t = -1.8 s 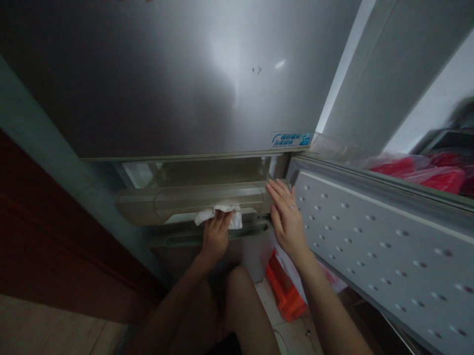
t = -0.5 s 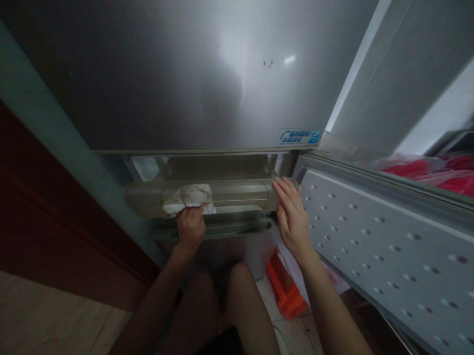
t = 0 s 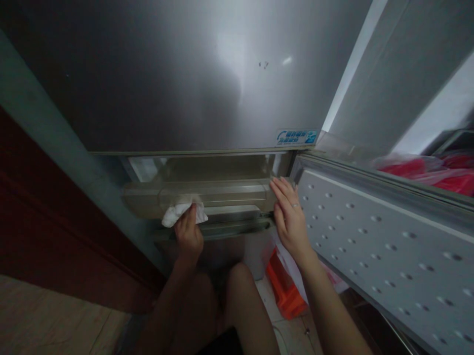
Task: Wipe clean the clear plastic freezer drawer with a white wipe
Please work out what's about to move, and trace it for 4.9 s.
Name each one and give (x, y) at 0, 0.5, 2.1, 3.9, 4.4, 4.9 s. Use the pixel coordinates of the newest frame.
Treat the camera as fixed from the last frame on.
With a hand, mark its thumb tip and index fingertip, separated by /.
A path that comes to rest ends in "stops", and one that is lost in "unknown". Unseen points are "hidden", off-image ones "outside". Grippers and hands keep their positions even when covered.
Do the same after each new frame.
white wipe: (184, 212) (183, 200) (184, 199) (185, 207) (180, 212) (173, 220)
left hand: (193, 221)/(195, 203) (194, 211)/(195, 194) (196, 213)/(202, 208) (170, 209)/(185, 192) (173, 218)/(174, 197) unknown

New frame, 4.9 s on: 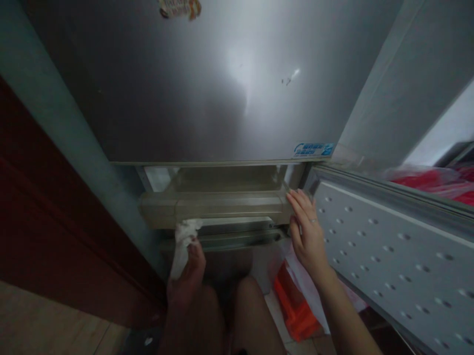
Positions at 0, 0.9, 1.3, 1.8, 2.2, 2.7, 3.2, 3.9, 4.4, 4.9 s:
white wipe: (187, 231) (173, 248) (191, 239) (190, 215) (200, 209) (203, 208) (203, 208) (216, 206) (213, 203) (213, 208)
clear plastic freezer drawer: (218, 205) (224, 202) (228, 198) (229, 190) (228, 187) (230, 180) (230, 180) stops
right hand: (293, 217)/(287, 195) (278, 239)/(292, 217) (276, 226)/(293, 206) (268, 209)/(283, 191) (264, 203)/(277, 185) (260, 193)/(270, 177) (264, 191)/(270, 175) (252, 193)/(247, 193) (253, 191)/(246, 192) (253, 195)/(248, 196)

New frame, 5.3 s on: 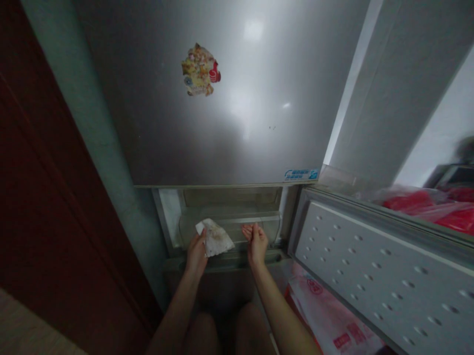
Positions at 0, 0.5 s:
white wipe: (216, 238) (214, 284)
clear plastic freezer drawer: (230, 230) (231, 258)
left hand: (207, 231)/(210, 228) (206, 269)/(206, 268)
right hand: (256, 223)/(251, 227) (268, 257)/(262, 261)

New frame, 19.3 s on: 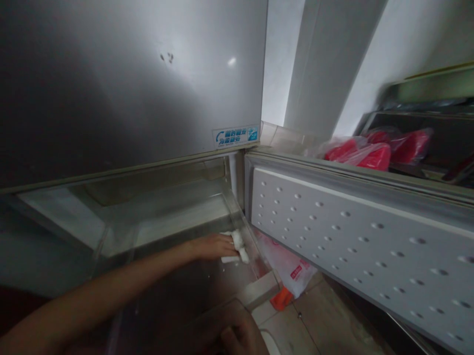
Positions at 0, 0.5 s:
white wipe: (236, 247) (217, 203)
left hand: (231, 256)/(240, 259) (215, 211)/(227, 205)

